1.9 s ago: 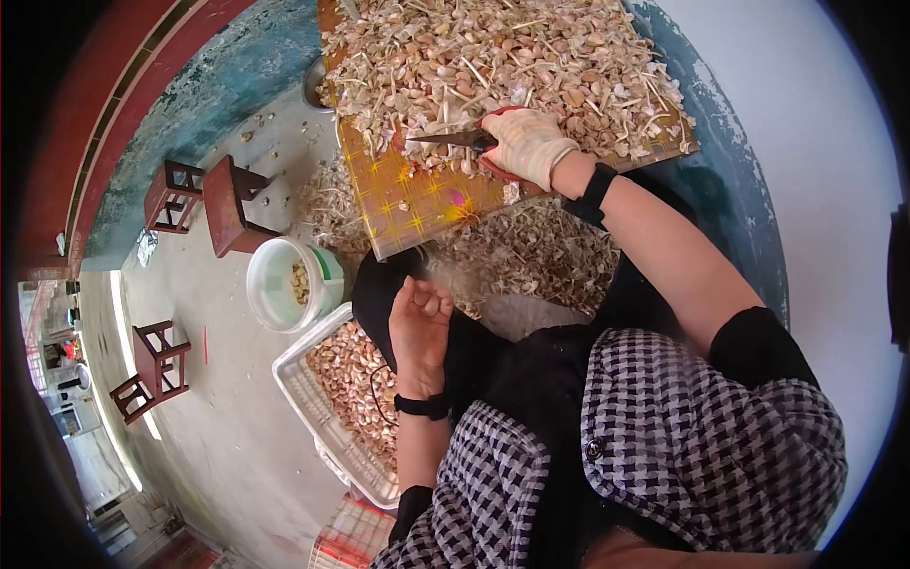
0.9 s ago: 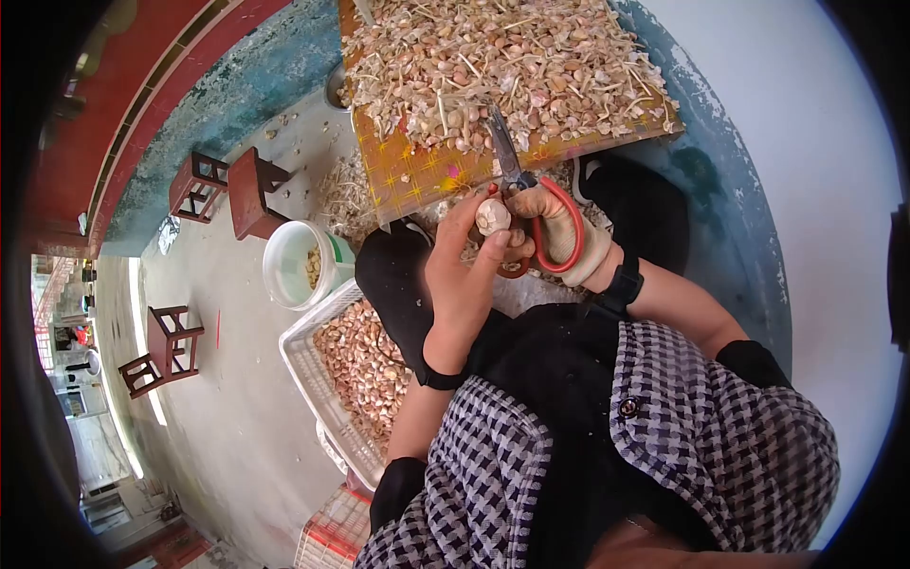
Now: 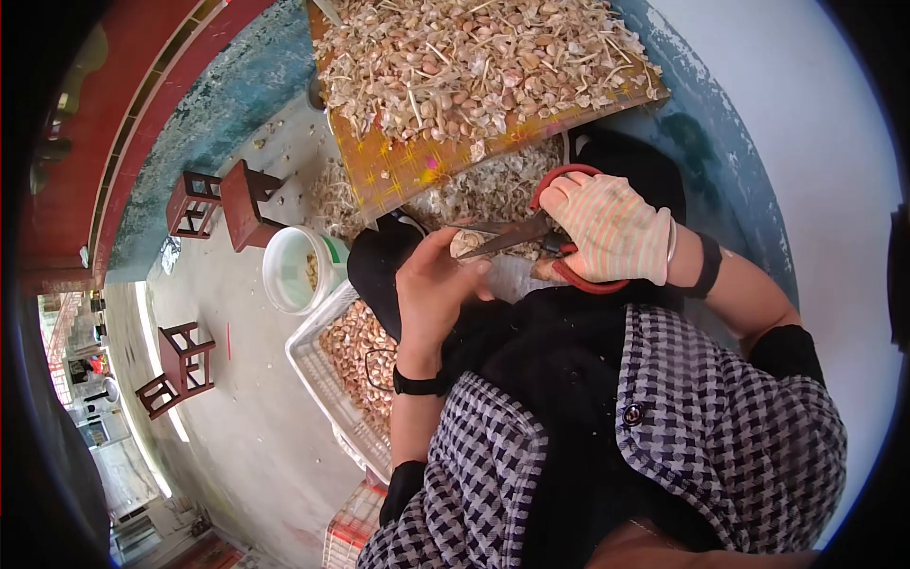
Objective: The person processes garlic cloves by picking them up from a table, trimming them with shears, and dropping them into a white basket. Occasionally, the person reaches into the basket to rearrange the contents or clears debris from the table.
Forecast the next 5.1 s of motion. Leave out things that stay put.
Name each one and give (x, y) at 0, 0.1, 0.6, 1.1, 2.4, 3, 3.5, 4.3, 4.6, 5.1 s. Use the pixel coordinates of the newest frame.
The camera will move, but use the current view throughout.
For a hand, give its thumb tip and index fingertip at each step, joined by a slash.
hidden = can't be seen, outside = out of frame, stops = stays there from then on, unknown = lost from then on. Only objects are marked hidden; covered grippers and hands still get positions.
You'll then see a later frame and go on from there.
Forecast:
red-handled shears: (543, 230) (544, 233) (547, 256) (576, 213) (496, 240) (481, 223) (519, 222) (417, 238) (379, 268) (345, 264)
round white garlic bulb: (468, 246) (465, 247) (472, 256) (468, 256) (479, 267) (475, 258) (429, 281) (348, 303) (379, 306) (352, 298)
left hand: (485, 259)/(467, 222) (481, 266)/(465, 229) (490, 273)/(470, 240) (487, 272)/(472, 232) (488, 278)/(477, 239) (458, 264)/(471, 240) (413, 263)/(436, 257) (335, 303)/(341, 286) (392, 301)/(372, 278) (346, 304)/(352, 286)
right hand: (551, 269)/(558, 208) (551, 274)/(561, 215) (564, 286)/(573, 239) (550, 264)/(559, 243) (491, 267)/(495, 239) (478, 247)/(477, 234) (516, 232)/(515, 221) (408, 265)/(416, 262) (375, 296)/(384, 300) (345, 298)/(352, 292)

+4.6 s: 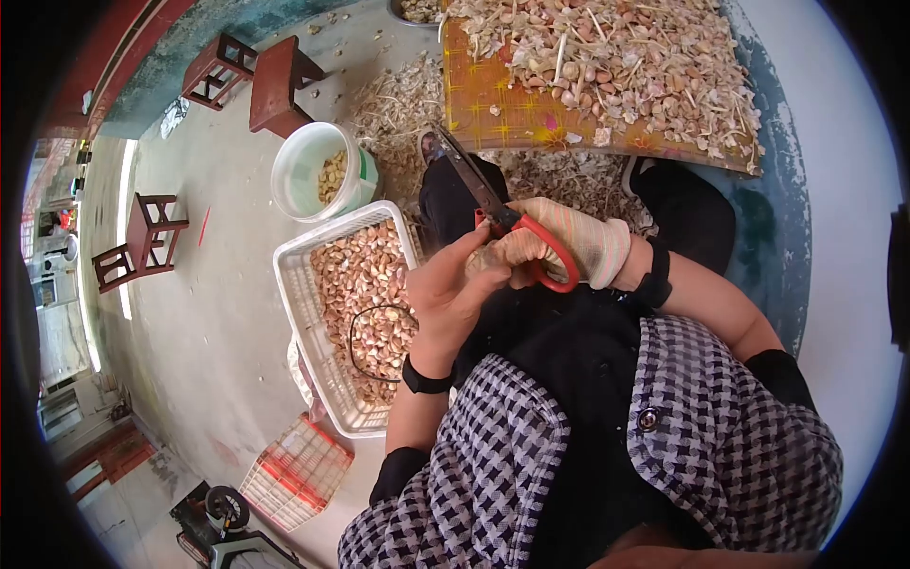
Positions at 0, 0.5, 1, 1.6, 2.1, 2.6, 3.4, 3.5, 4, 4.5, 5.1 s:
red-handled shears: (505, 218) (454, 193) (378, 220) (303, 172) (377, 152) (430, 159) (458, 181) (473, 184) (512, 222) (548, 243) (586, 258)
round white garlic bulb: (483, 262) (442, 236) (384, 249) (277, 194) hidden hidden hidden hidden hidden hidden hidden
left hand: (501, 262)/(481, 224) (425, 242)/(435, 220) (368, 249)/(377, 236) (300, 205)/(302, 200) (347, 192)/(345, 182) (337, 252)/(334, 255) (289, 247)/(291, 244) (332, 280)/(324, 271) (423, 390)/(413, 376) (380, 361)/(367, 343) (358, 338)/(359, 332)
right hand: (491, 250)/(489, 256) (436, 234)/(440, 229) (371, 249)/(378, 236) (296, 160)/(296, 173) (371, 186)/(381, 186) (419, 185)/(432, 179) (449, 207)/(456, 199) (464, 210)/(470, 202) (500, 246)/(504, 238) (532, 268)/(538, 258) (564, 278)/(572, 272)

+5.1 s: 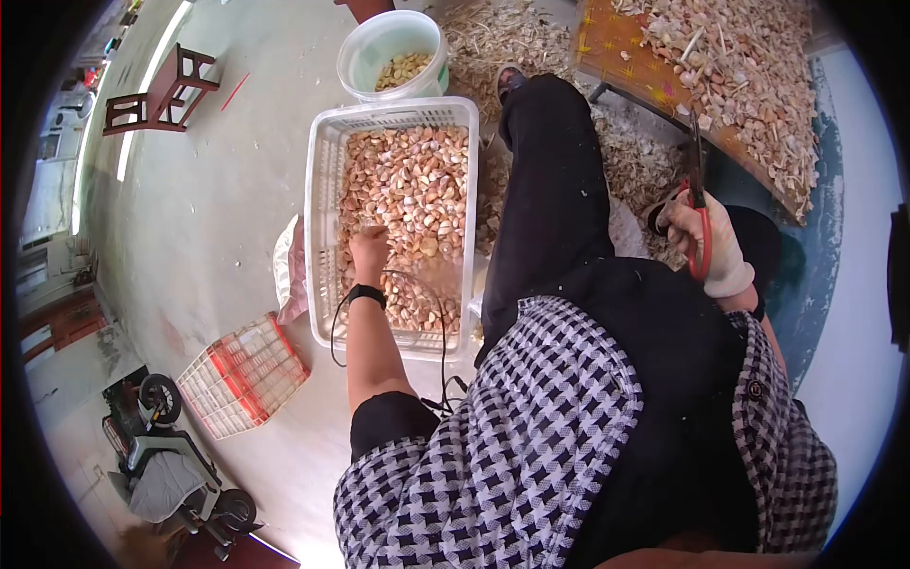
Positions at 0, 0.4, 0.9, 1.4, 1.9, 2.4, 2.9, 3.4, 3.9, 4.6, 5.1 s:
red-handled shears: (697, 199) (685, 196) (667, 184) (684, 186) (725, 215) (743, 237) (776, 141) (723, 53) (774, 134) (776, 211) (742, 207)
left hand: (380, 234)/(382, 228) (413, 213)/(407, 213) (403, 218)/(407, 219) (382, 144)/(387, 151) (662, 75)/(658, 78) (693, 88)/(689, 75) (683, 76)/(669, 62) (681, 46)/(674, 45) (750, 109)/(751, 112) (745, 141)/(745, 139) (678, 48)/(662, 38)
right hand: (674, 209)/(677, 209) (665, 205)/(669, 209) (646, 193)/(650, 194) (664, 192)/(665, 191) (714, 212)/(707, 211) (736, 228)/(730, 230) (771, 143)/(771, 137) (725, 63)/(724, 56) (771, 131)/(763, 128) (777, 219)/(761, 244) (736, 203)/(736, 205)

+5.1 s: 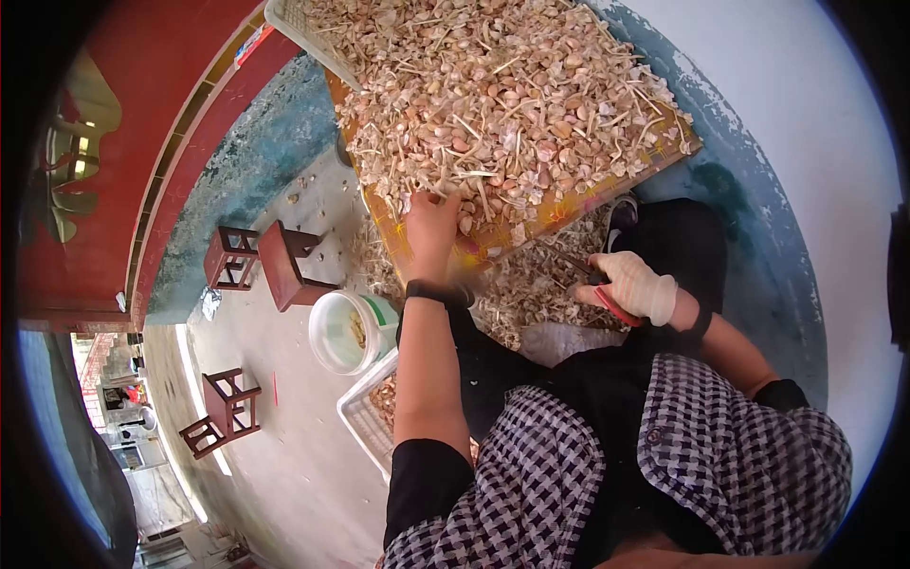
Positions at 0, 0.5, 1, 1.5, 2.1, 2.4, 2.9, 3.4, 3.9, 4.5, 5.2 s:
red-handled shears: (594, 279) (585, 231) (550, 237) (653, 232) (686, 231) (707, 230) (712, 235) (719, 238) (714, 237) (711, 248) (710, 248)
dry garlic stem scrap: hidden (432, 216) (528, 284) hidden hidden hidden hidden hidden hidden hidden hidden
left hand: (445, 197)/(431, 203) (429, 205)/(427, 210) (523, 273)/(519, 281) (451, 332)/(454, 322) (340, 397)/(346, 401) (350, 403)/(348, 410) (449, 329)/(452, 323) (534, 312)/(536, 314) (530, 320)/(530, 321) (515, 314)/(516, 314) (530, 321)/(528, 322)
right hand: (579, 294)/(593, 276) (571, 247)/(574, 246) (538, 264)/(536, 245) (636, 243)/(636, 237) (675, 243)/(682, 227) (691, 232)/(698, 223) (694, 230)/(701, 226) (703, 240)/(711, 230) (697, 244)/(700, 236) (696, 248)/(708, 237) (693, 249)/(707, 240)

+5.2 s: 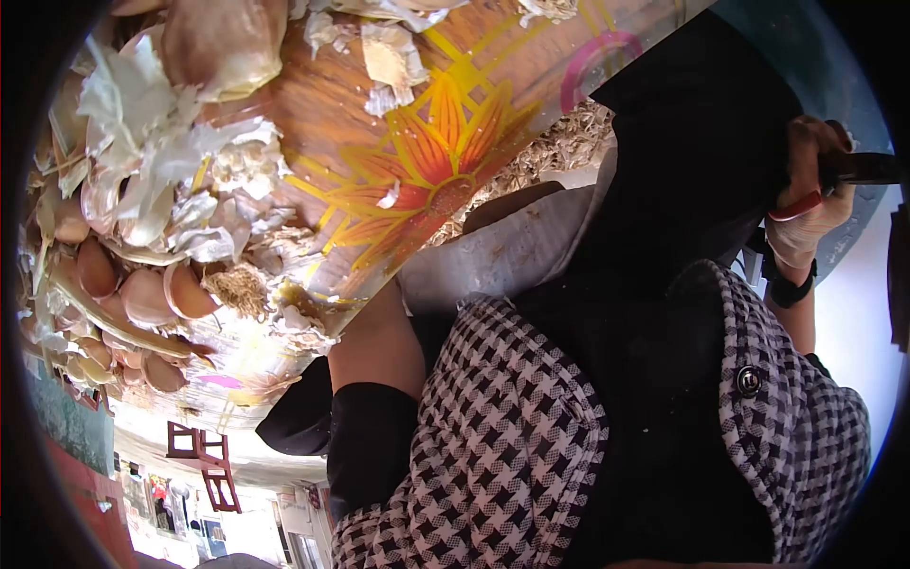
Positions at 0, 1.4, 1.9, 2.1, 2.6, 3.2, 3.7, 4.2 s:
red-handled shears: (832, 174) (832, 203) (828, 232) (829, 235) (822, 164) (816, 160) (808, 96) (746, 279)
left hand: (381, 182)/(378, 186) (427, 142)/(442, 124) (375, 150)/(382, 128) (356, 165)/(359, 140) (407, 232)/(398, 220) (463, 198)/(474, 185) (448, 319)/(433, 305) (108, 334)/(86, 329)
right hand: (810, 164)/(801, 121) (801, 161)/(809, 150) (803, 194)/(808, 179) (799, 186)/(814, 175) (794, 141)/(798, 120) (798, 166)/(794, 114) (790, 111)/(803, 83) (714, 321)/(751, 257)

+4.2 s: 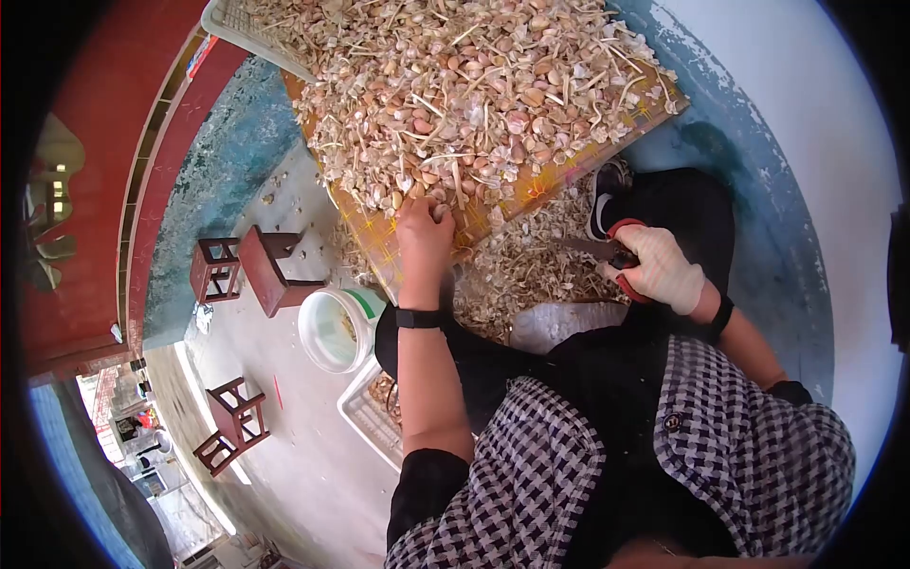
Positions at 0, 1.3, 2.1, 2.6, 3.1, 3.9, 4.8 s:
red-handled shears: (616, 253) (601, 264) (553, 234) (538, 279) (548, 302) (453, 130) (584, 208)
pinkish garlic clove: hidden hidden (408, 221) (447, 282) hidden hidden hidden
left hand: (440, 205)/(428, 201) (410, 247)/(412, 250) (400, 224)/(414, 216) (436, 274)/(455, 260) (404, 341)/(413, 328) (432, 293)/(427, 284) (414, 215)/(420, 210)
right hand: (606, 271)/(615, 244) (579, 284)/(594, 271) (544, 259)/(564, 227) (551, 295)/(555, 261) (541, 320)/(563, 295) (449, 148)/(467, 144) (569, 228)/(575, 209)

